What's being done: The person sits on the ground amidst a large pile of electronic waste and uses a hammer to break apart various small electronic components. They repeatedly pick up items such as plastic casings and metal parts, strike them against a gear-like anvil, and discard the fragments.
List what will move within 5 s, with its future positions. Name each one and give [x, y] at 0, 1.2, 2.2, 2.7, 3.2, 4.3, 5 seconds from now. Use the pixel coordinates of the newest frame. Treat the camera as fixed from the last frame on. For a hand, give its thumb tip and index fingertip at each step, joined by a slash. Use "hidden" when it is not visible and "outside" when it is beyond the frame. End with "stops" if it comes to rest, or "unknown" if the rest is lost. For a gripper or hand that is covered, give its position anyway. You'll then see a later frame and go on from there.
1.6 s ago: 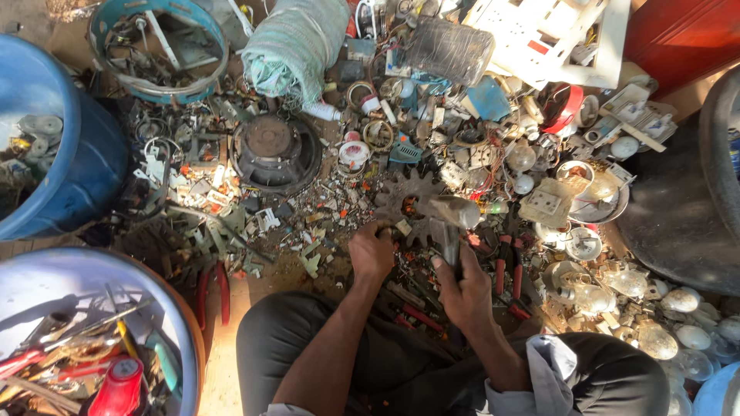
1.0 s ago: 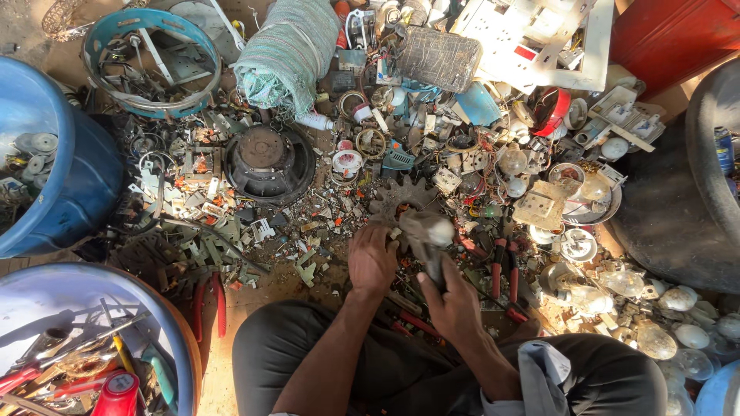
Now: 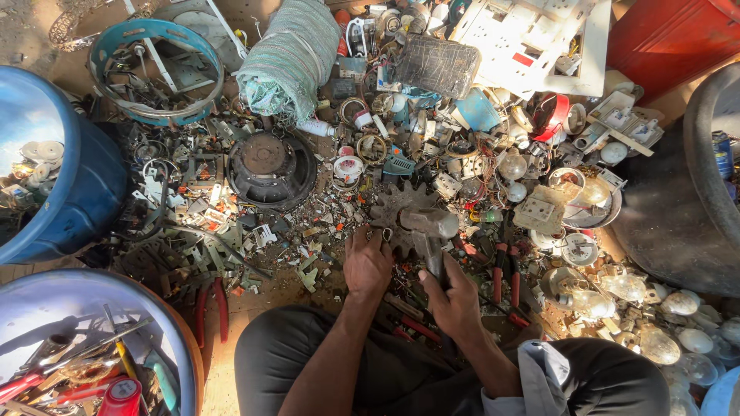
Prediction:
metal hammer: [434, 254] [438, 308] [413, 324] stops
thin dark wire piece: hidden hidden hidden [447, 220] [409, 247] [338, 223] [429, 329]
left hand: [383, 243]/[379, 230] [382, 236]/[380, 218] [427, 268]/[407, 232] [376, 242]/[370, 232] [418, 257]/[421, 263] [337, 229]/[344, 237] [427, 347]/[421, 350]
right hand: [423, 275]/[429, 251] [433, 306]/[434, 300] [632, 222]/[617, 222] [451, 221]/[450, 206] [433, 266]/[420, 265] [415, 272]/[412, 253] [436, 329]/[440, 324]

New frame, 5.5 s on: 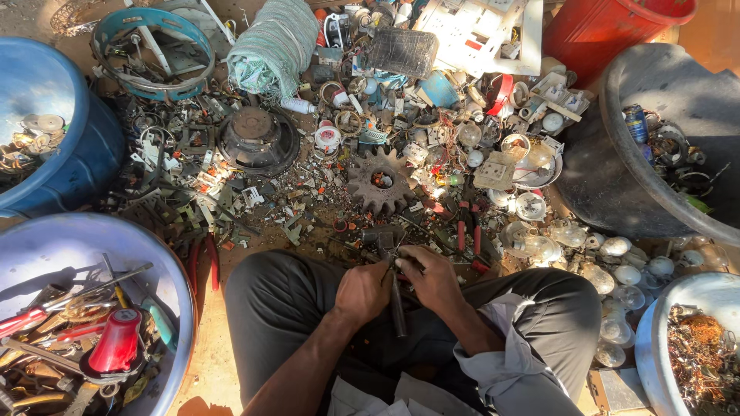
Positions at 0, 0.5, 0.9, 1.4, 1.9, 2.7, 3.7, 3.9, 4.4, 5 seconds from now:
thin dark wire piece: [393, 259] [394, 257] [390, 249] [393, 243] [390, 242] [403, 237] [383, 233] [391, 231] [391, 222] [389, 224]
left hand: [391, 273]/[386, 273] [391, 266]/[391, 272] [385, 249]/[389, 258] [377, 242]/[386, 249] [384, 246]/[384, 248] [385, 247]/[382, 249] [360, 233]/[371, 239] [364, 233]/[375, 240] [364, 232]/[373, 237] [371, 233]/[379, 244]
right hand: [401, 264]/[402, 250] [399, 261]/[401, 255] [401, 250]/[401, 250] [413, 239]/[408, 241] [399, 246]/[397, 243] [425, 229]/[422, 229] [421, 239]/[416, 238] [428, 237]/[424, 235] [435, 233]/[430, 225] [419, 239]/[413, 232]

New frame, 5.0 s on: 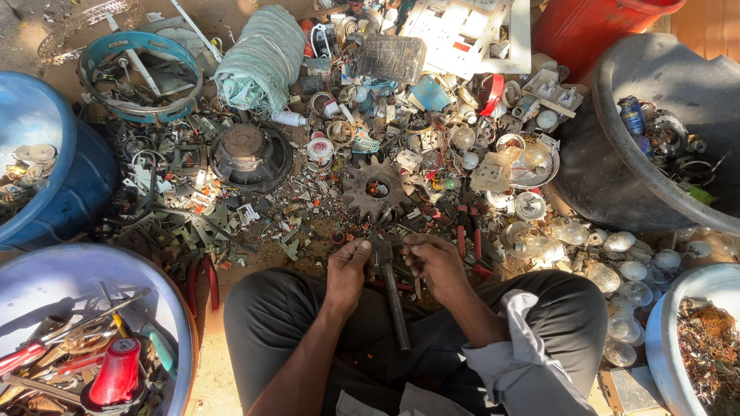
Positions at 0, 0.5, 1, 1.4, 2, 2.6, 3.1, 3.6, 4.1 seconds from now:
thin dark wire piece: [384, 233] [390, 243] [388, 242] [381, 251] [384, 251] [396, 242] [401, 254] [391, 256] [389, 258]
left hand: [366, 244]/[376, 255] [377, 245]/[389, 252] [372, 247]/[384, 260] [362, 247]/[368, 259] [367, 249]/[373, 262] [381, 250]/[388, 255] [393, 258]/[405, 263] [381, 250]/[389, 249] [380, 251]/[382, 247]
right hand: [416, 247]/[409, 241] [397, 251]/[388, 245] [395, 256]/[388, 260] [392, 267]/[388, 273] [390, 274]/[389, 271] [406, 265]/[406, 262] [416, 257]/[410, 257] [394, 278]/[396, 272] [400, 264]/[398, 267]

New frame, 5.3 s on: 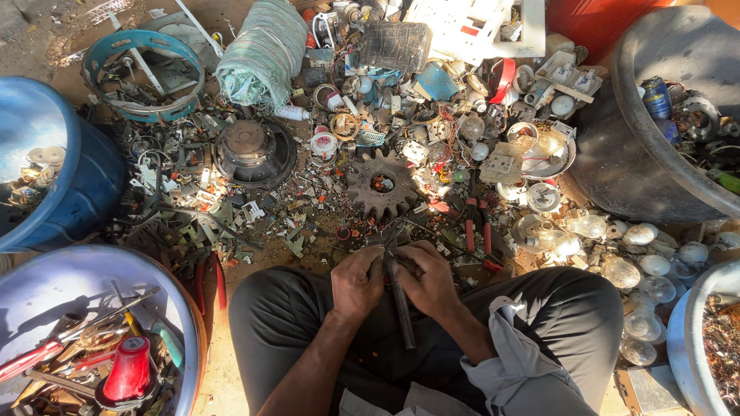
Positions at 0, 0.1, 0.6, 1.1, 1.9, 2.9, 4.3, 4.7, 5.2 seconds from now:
metal hammer: [399, 294] [399, 294] [399, 294] [399, 294] [399, 294] [399, 294] [394, 276] [400, 279] [402, 271]
left hand: [380, 255]/[379, 249] [385, 259]/[386, 252] [389, 261]/[390, 256] [381, 259]/[383, 253] [380, 273]/[387, 265] [378, 261]/[379, 257] [361, 192]/[358, 192] [356, 197]/[353, 200] [358, 198]/[354, 201]
right hand: [398, 269]/[398, 253] [397, 268]/[398, 252] [396, 261]/[397, 255] [398, 273]/[395, 270] [411, 256]/[415, 255] [412, 257]/[404, 256] [392, 272]/[411, 268] [394, 261]/[395, 269] [432, 234]/[445, 213]

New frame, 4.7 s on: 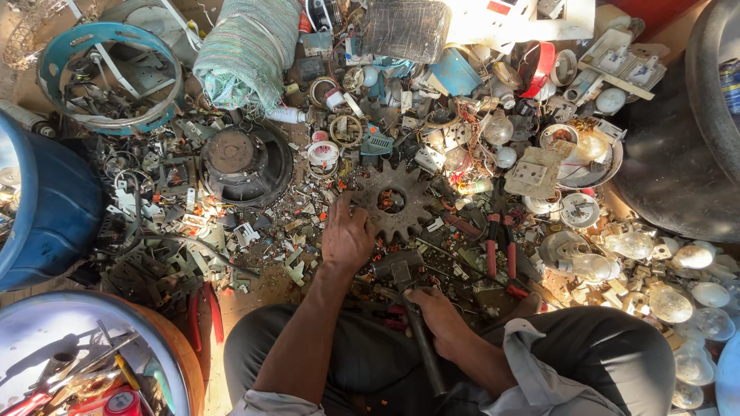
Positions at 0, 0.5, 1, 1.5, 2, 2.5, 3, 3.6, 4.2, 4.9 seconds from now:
metal hammer: [415, 314] [417, 307] [418, 310] [398, 238] [402, 231] [404, 232] [402, 231] [417, 314] [407, 313] [407, 313]
small metal contact piece: hidden [359, 213] [359, 217] [367, 221] [367, 221] [362, 234] [355, 243] [354, 232] hidden hidden
left hand: [365, 219]/[362, 220] [367, 221]/[363, 222] [365, 221]/[362, 224] [366, 220]/[368, 231] [363, 224]/[366, 229] [359, 234]/[359, 246] [354, 244]/[353, 260] [344, 230]/[350, 230] [435, 324]/[439, 318] [363, 270]/[359, 263]
right hand: [408, 291]/[409, 296] [450, 268]/[466, 240] [396, 288]/[398, 282] [400, 257]/[399, 218] [402, 251]/[405, 214] [404, 253]/[407, 216] [400, 251]/[403, 216] [400, 305]/[404, 277] [443, 273]/[426, 283] [716, 394]/[693, 366]

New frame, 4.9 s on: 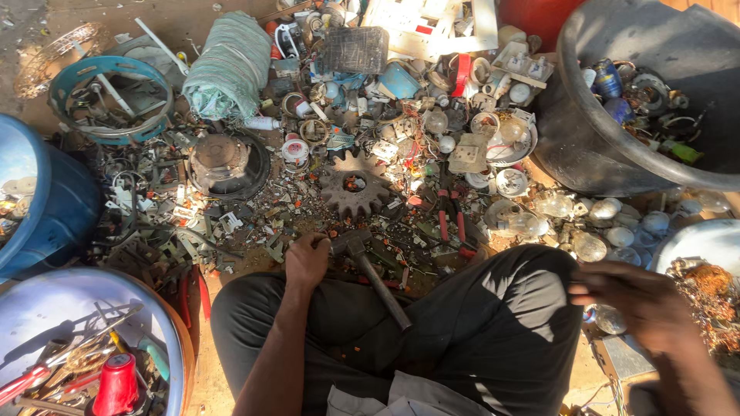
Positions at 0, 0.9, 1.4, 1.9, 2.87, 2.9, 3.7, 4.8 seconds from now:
metal hammer: [372, 275] [372, 275] [372, 275] [372, 275] [372, 275] [372, 275] [373, 300] hidden
dark metal frame fragment: hidden [391, 209] [371, 214] [242, 194] hidden hidden hidden hidden
small beige socket piece: hidden hidden hidden hidden hidden hidden [381, 139] [396, 127]
left hand: [326, 240]/[323, 237] [327, 231]/[324, 238] [344, 224]/[351, 224] [219, 183]/[232, 180] [160, 202]/[172, 196] [153, 203]/[166, 199] [393, 153]/[383, 142] [404, 133]/[397, 151]
right hand: [602, 289]/[587, 273] [397, 227]/[395, 214] [394, 206]/[388, 213] [355, 229]/[352, 222] [352, 236]/[349, 231] [352, 236]/[349, 231] [357, 265]/[366, 247] [357, 268]/[361, 262]

